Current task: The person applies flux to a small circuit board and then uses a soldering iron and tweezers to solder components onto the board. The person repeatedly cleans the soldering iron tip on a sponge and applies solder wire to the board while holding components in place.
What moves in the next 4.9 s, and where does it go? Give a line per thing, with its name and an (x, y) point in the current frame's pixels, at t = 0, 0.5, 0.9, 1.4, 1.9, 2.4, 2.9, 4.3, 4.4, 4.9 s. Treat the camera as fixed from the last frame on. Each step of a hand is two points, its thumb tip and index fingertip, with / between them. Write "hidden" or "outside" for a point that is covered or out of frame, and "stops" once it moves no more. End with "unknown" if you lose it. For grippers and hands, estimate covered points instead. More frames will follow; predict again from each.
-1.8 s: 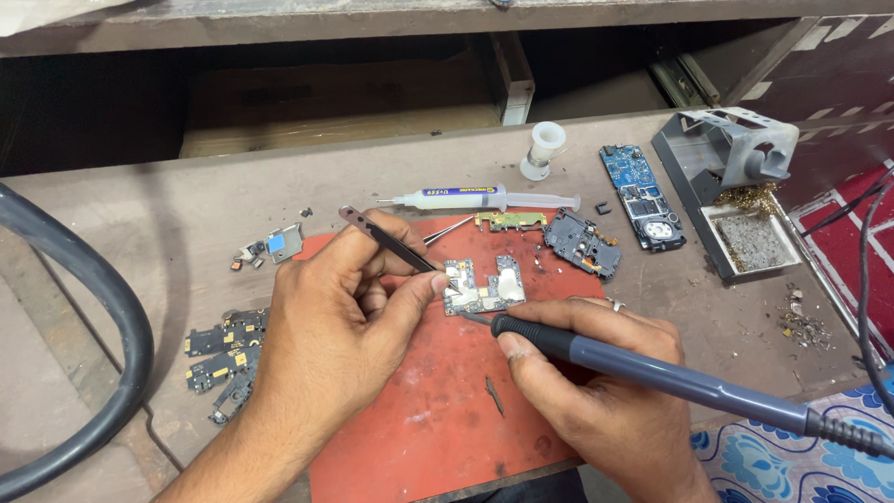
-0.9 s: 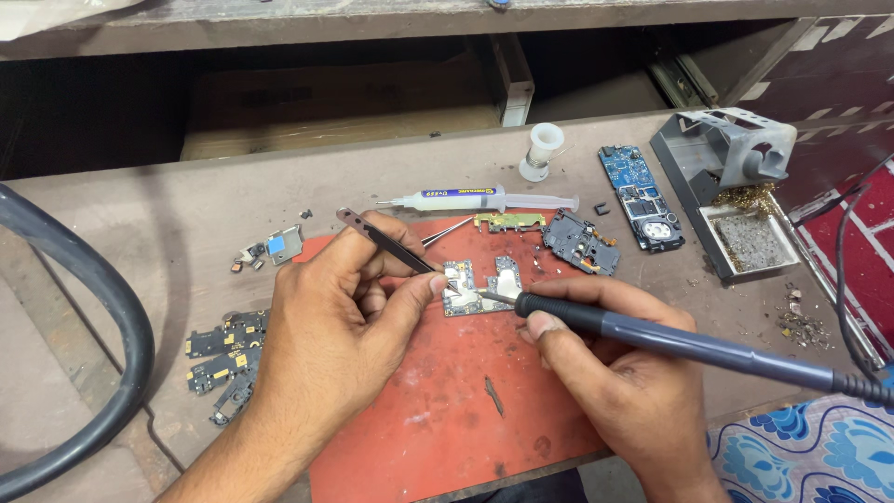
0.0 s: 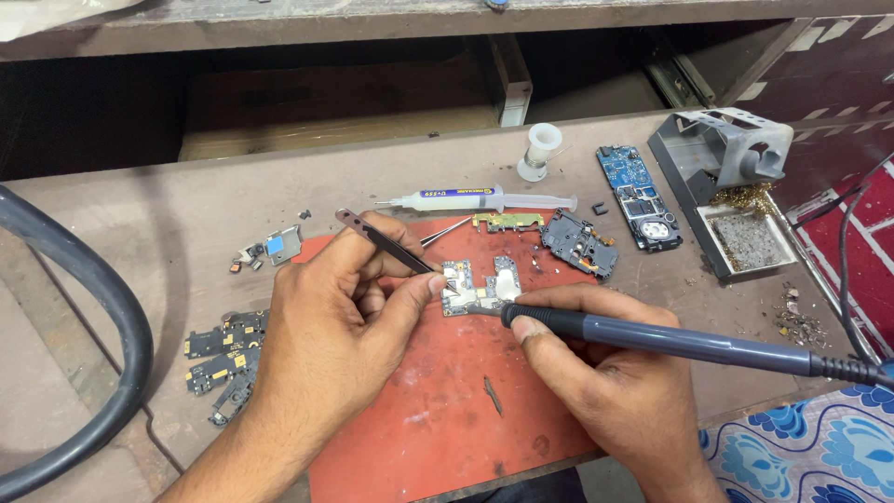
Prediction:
blue-gray soldering iron: (659, 340) (656, 339) (705, 334) (736, 330) (705, 318) (696, 318) (687, 318) stops
right hand: (525, 325)/(524, 308) (524, 323)/(520, 306) (572, 301)/(559, 282) (595, 300)/(587, 272) (573, 297)/(569, 278) unknown

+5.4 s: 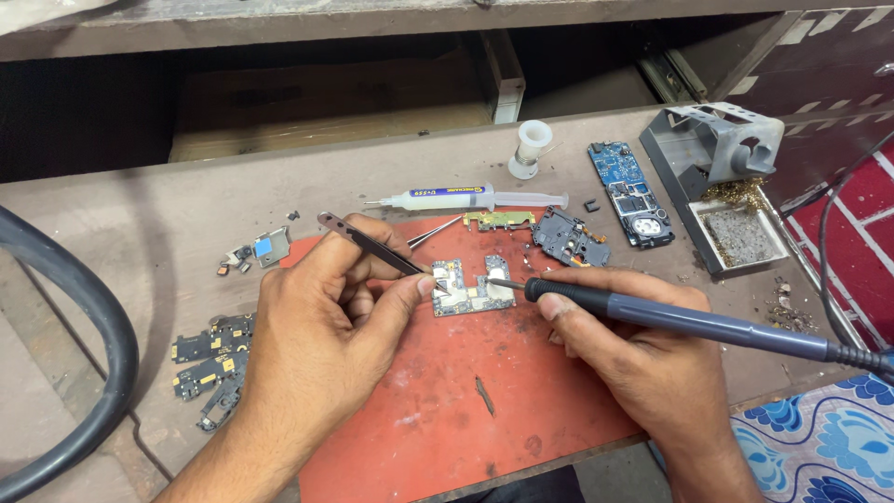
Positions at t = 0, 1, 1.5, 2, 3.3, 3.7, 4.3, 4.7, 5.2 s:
blue-gray soldering iron: (679, 319) (679, 321) (689, 315) (683, 314) (861, 256) (844, 244) (848, 240) (825, 238) (877, 242)
black tweezers: (379, 250) (379, 251) (377, 252) (377, 252) (767, 76) (757, 51) (745, 56) (735, 53) (737, 48)
left hand: (420, 283)/(407, 267) (420, 284)/(405, 266) (420, 285)/(405, 267) (418, 285)/(404, 267) (751, 117)/(751, 84) (745, 112)/(721, 68) (737, 115)/(713, 78) (733, 117)/(708, 86) (732, 115)/(708, 88)
right hand: (553, 300)/(551, 277) (554, 302)/(552, 277) (561, 297)/(554, 276) (559, 297)/(551, 280) (767, 220)/(766, 204) (757, 207)/(766, 189) (768, 199)/(766, 186) (757, 203)/(757, 191) (770, 204)/(763, 192)

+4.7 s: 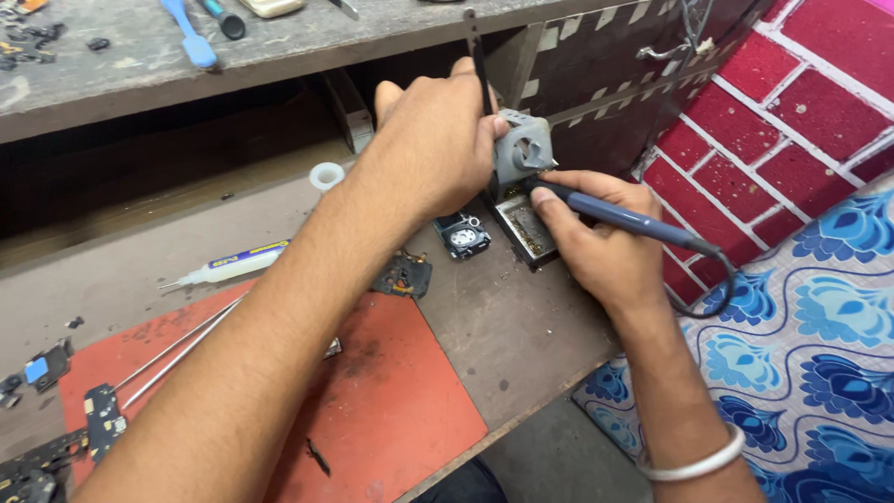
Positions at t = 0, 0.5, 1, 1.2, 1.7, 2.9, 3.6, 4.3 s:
blue-gray soldering iron: (603, 211) (630, 208) (601, 215) (619, 212) (641, 212) (510, 301) (483, 309) (479, 307)
black tweezers: (481, 70) (481, 65) (484, 66) (485, 63) (485, 64) (141, 288) (213, 327) (210, 332)
left hand: (499, 125)/(474, 102) (498, 123)/(474, 103) (497, 124)/(464, 88) (498, 124)/(468, 96) (495, 125)/(468, 91) (211, 307)/(203, 303) (253, 342)/(243, 356) (256, 343)/(249, 357)
right hand: (544, 194)/(546, 182) (546, 195)/(542, 184) (538, 197)/(539, 185) (541, 192)/(540, 181) (567, 200)/(560, 195) (398, 306)/(394, 288) (377, 330)/(377, 318) (371, 324)/(375, 318)

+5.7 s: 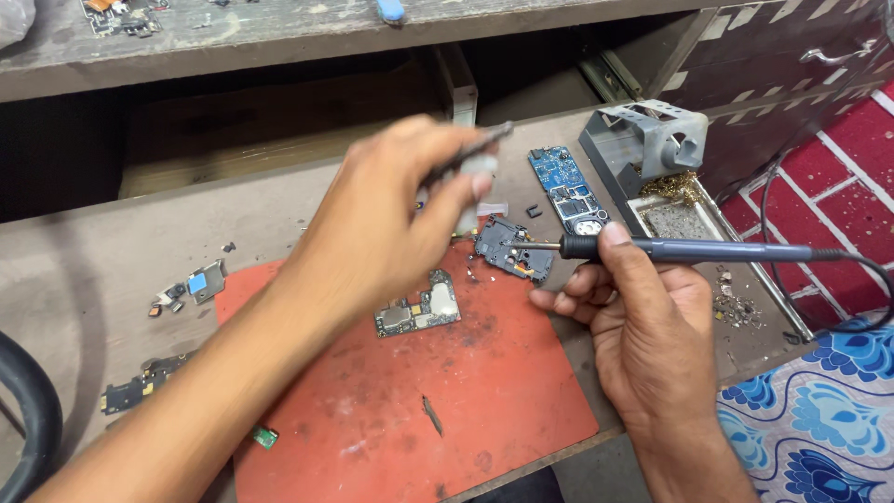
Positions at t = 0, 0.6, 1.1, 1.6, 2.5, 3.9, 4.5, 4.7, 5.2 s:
blue-gray soldering iron: (677, 250) (672, 250) (673, 248) (673, 248) (672, 250) (677, 255) (651, 289) (633, 291) (624, 289)
black tweezers: (454, 159) (436, 240) (442, 238) (442, 237) (447, 238) (452, 131) (419, 117) (409, 213) (384, 226)
white solder wire spool: (472, 189) (469, 267) (470, 266) (471, 264) (472, 266) (469, 167) (462, 156) stops
left hand: (477, 180)/(484, 146) (477, 263)/(477, 220) (482, 263)/(484, 222) (483, 262)/(476, 222) (483, 262)/(480, 220) (469, 166)/(460, 139) (412, 148)/(423, 133) (417, 224)/(415, 218) (390, 229)/(390, 229)
right hand: (617, 234)/(593, 255) (619, 232)/(591, 258) (618, 233)/(591, 256) (618, 234)/(592, 259) (614, 236)/(588, 259) (604, 240)/(583, 243) (552, 271)/(544, 243) (527, 286)/(526, 268) (522, 297)/(517, 288)

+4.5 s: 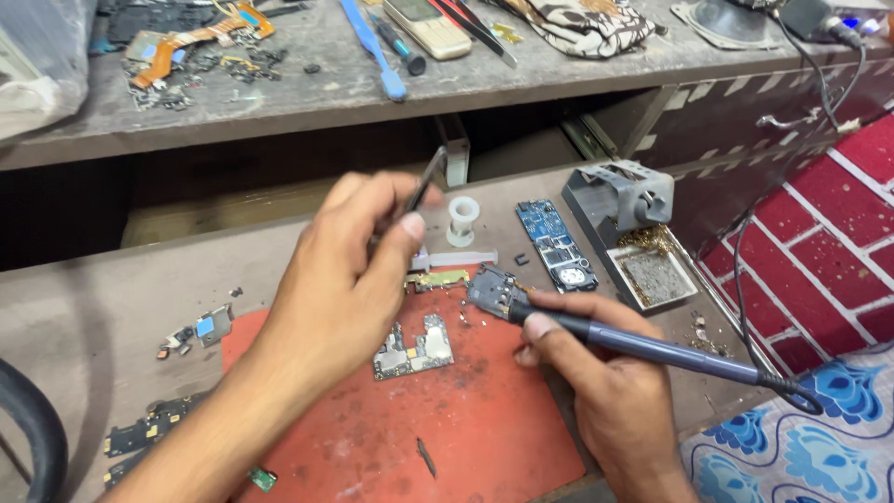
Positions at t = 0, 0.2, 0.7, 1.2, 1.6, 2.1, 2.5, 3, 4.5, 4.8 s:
blue-gray soldering iron: (631, 344) (616, 346) (607, 343) stops
black tweezers: (419, 193) (409, 275) (386, 286) (384, 289) stops
left hand: (413, 220)/(422, 206) (417, 286)/(415, 279) (392, 288)/(392, 288) (387, 286)/(387, 286) stops
right hand: (540, 327)/(532, 299) (518, 340)/(517, 323) (514, 351)/(509, 341) (507, 351)/(502, 341) (509, 350)/(504, 339) (510, 344)/(505, 338) (507, 347)/(505, 340) stops

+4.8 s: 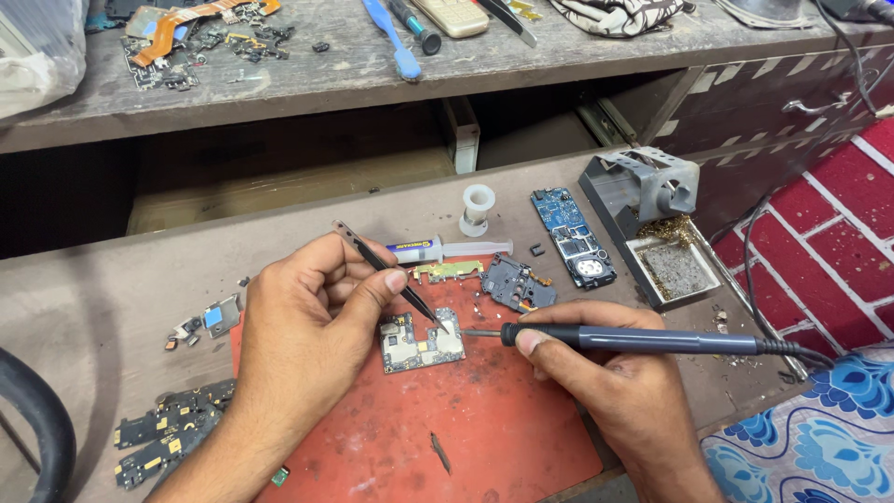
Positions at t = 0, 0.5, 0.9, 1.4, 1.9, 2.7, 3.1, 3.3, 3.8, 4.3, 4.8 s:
black tweezers: (391, 277) (392, 277) (407, 282) (411, 285) (445, 285) (441, 287) (429, 289) (429, 289) (436, 289) (434, 290) (428, 283)
left hand: (394, 276)/(392, 274) (396, 278)/(393, 274) (414, 282)/(398, 293) (421, 284)/(405, 296) (458, 305)/(439, 289) (453, 304)/(444, 293) (439, 293)/(424, 289) (437, 291)/(420, 290) (441, 296)/(426, 290) (441, 292)/(426, 293) (436, 285)/(420, 286)

